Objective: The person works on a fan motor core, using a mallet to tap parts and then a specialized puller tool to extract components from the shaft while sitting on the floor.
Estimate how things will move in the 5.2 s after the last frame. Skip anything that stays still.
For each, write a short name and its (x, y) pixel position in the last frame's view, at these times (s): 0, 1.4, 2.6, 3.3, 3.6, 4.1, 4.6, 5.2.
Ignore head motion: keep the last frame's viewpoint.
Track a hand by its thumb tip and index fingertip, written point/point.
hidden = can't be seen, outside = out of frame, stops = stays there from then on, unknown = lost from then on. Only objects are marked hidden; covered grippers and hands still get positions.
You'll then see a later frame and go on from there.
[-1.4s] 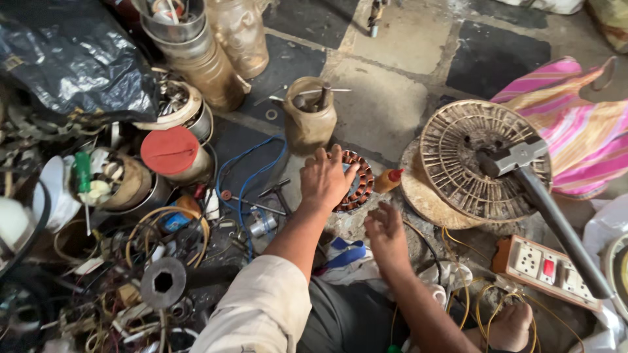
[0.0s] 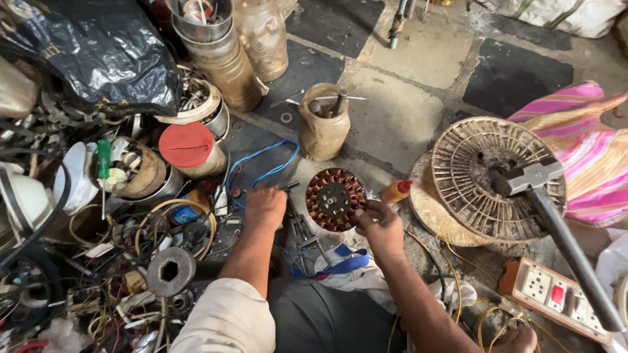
copper-wound fan motor stator: (336, 199) (355, 193) (359, 192) (362, 190) stops
thin metal punch rod: hidden (380, 154) (375, 174) (379, 165) (377, 170) (377, 166) (381, 170) (389, 175)
left hand: (277, 200)/(277, 201) (380, 161)/(383, 154) (371, 186)/(368, 175) (374, 188)/(373, 169) (374, 186)/(369, 171) (377, 187)/(369, 172) stops
right hand: (360, 212)/(364, 204) (369, 203)/(370, 203) (373, 204)/(373, 203) (385, 159)/(385, 157) (384, 167)/(385, 163) (385, 156)/(385, 153) (392, 161)/(392, 158) (523, 229)/(560, 204)

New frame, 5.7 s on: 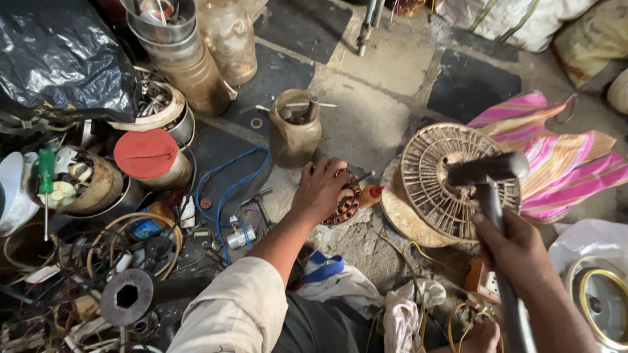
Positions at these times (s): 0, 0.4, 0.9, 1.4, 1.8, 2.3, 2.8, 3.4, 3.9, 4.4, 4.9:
copper-wound fan motor stator: (337, 197) (334, 197) (333, 197) (332, 197) (331, 195) (319, 190) stops
steel hammer with pipe handle: (496, 224) (424, 211) (420, 213) (445, 200) (418, 204) (448, 191) (505, 207) (498, 215) stops
thin metal punch rod: (360, 179) (355, 181) (356, 185) (351, 177) (352, 177) (346, 173) (341, 169) (352, 168) (356, 204) (356, 167) (349, 167)
left hand: (350, 194)/(346, 178) (350, 195)/(345, 178) (347, 195)/(345, 180) (346, 193)/(340, 180) (347, 192)/(342, 176) (340, 188)/(339, 177) (339, 186)/(333, 171) (337, 190)/(329, 164) (335, 179)/(311, 151) (317, 171)/(317, 153) (318, 173)/(318, 154)
right hand: (477, 219)/(478, 230) (402, 208)/(408, 216) (400, 209)/(404, 215) (427, 191)/(430, 210) (401, 195)/(406, 208) (426, 179)/(434, 195) (489, 208)/(508, 192) (373, 149)/(368, 153) (339, 204)/(344, 203) (373, 161)/(363, 160) (349, 162)/(345, 167)

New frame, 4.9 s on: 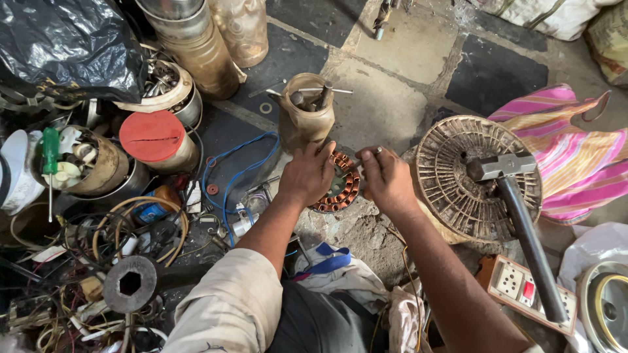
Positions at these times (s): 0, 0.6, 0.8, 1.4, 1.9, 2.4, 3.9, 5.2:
copper-wound fan motor stator: (332, 182) (332, 181) (331, 181) (329, 180) (331, 182) (333, 181) (328, 180) (318, 173)
steel hammer with pipe handle: (521, 215) (521, 215) (521, 215) (521, 215) (521, 215) (521, 215) (484, 236) (451, 212)
thin metal punch rod: (365, 159) (368, 170) (362, 175) (360, 175) (353, 177) (362, 173) (360, 179) (341, 165)
left hand: (330, 163)/(332, 142) (332, 162)/(323, 144) (333, 163)/(323, 144) (346, 189)/(357, 167) (353, 187)/(357, 170) (346, 181)/(358, 163) (348, 186)/(353, 173) (342, 176)/(340, 159)
right hand: (366, 154)/(361, 158) (366, 167)/(365, 167) (360, 174)/(358, 171) (363, 173)/(360, 171) (387, 183)/(393, 164) (479, 221)/(492, 206) (458, 236)/(460, 239) (436, 224)/(452, 197)

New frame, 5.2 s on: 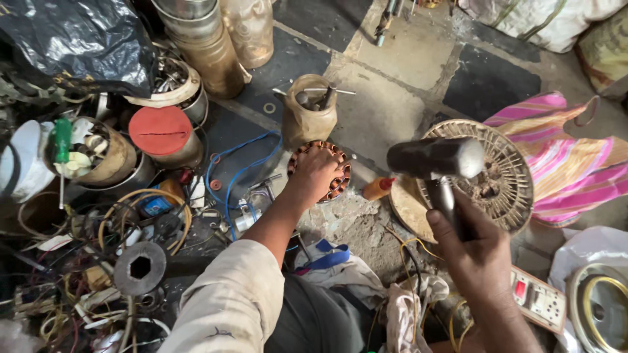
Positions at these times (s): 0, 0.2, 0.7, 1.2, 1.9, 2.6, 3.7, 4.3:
copper-wound fan motor stator: (320, 172) (320, 170) (318, 171) (317, 171) (322, 171) (322, 171) (331, 214) (366, 290)
steel hammer with pipe handle: (447, 208) (428, 193) (428, 173) (465, 154) (521, 179) (535, 217) stops
left hand: (343, 175)/(341, 159) (344, 174)/(343, 156) (339, 174)/(340, 156) (330, 184)/(335, 175) (341, 172)/(333, 165) (344, 172)/(341, 164) (322, 194)/(358, 183) (351, 280)/(366, 210)
right hand: (433, 218)/(448, 193) (419, 205)/(436, 180) (412, 180)/(422, 162) (439, 168)/(447, 166) (502, 187)/(528, 167) (345, 168)/(358, 142) (446, 271)/(444, 250) (467, 321)/(469, 285)

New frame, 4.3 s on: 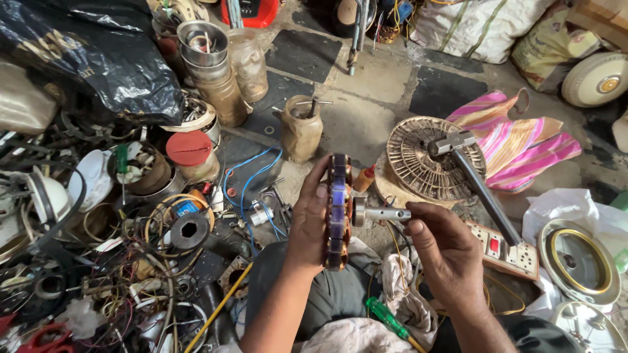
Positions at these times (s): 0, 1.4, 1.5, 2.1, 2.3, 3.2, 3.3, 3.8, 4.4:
copper-wound fan motor stator: (339, 212) (408, 196) (427, 188) (437, 181) (455, 180) (554, 201) (597, 214) (548, 198) (408, 197)
steel hammer with pipe handle: (472, 179) (472, 179) (472, 179) (472, 179) (472, 179) (446, 212) (467, 222) (343, 135) (332, 163)
round ribbed wire spool: (436, 159) (436, 159) (436, 159) (427, 168) (423, 172) (412, 199) stops
left hand: (321, 189)/(331, 158) (377, 179)/(403, 181) (380, 173)/(391, 183) (391, 174)/(397, 178) (393, 185)/(397, 189) (476, 245)/(478, 239) (500, 247)/(496, 242) (359, 123)/(351, 134) (350, 149)/(337, 149)
right hand: (412, 227)/(412, 206) (435, 177)/(440, 178) (439, 169)/(444, 170) (450, 163)/(456, 167) (476, 160)/(482, 163) (578, 149)/(590, 150) (575, 145)/(587, 147) (572, 169)/(583, 170) (420, 182)/(427, 184)

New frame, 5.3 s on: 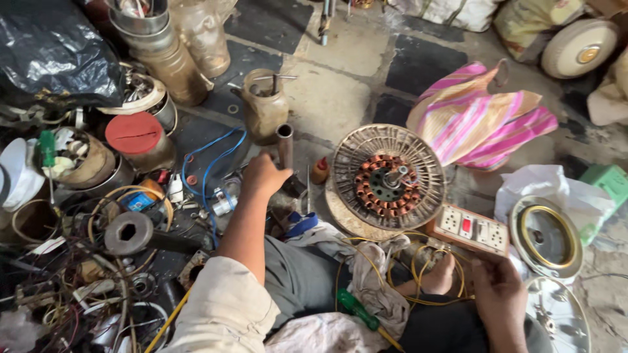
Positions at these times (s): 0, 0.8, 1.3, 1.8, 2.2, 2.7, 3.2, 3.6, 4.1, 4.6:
T-handle bearing puller: hidden (259, 175) (248, 160) (289, 188) (408, 257) (465, 256) (495, 252) (486, 271) (461, 167) (428, 161)
left hand: (289, 171)/(271, 160) (275, 185)/(250, 168) (271, 173)/(249, 162) (308, 214)/(295, 180) (418, 283)/(402, 239) (396, 182)/(393, 167) (401, 165)/(405, 139) (398, 135)/(397, 120) (367, 163)/(373, 153) (406, 206)/(400, 158)
right hand: (476, 260)/(480, 255) (478, 258)/(484, 251) (476, 253)/(484, 245) (437, 290)/(446, 264) (388, 282)/(398, 250) (453, 258)/(454, 247) (497, 245)/(494, 238) (485, 273)/(490, 255) (441, 165)/(456, 155) (415, 155)/(426, 149)

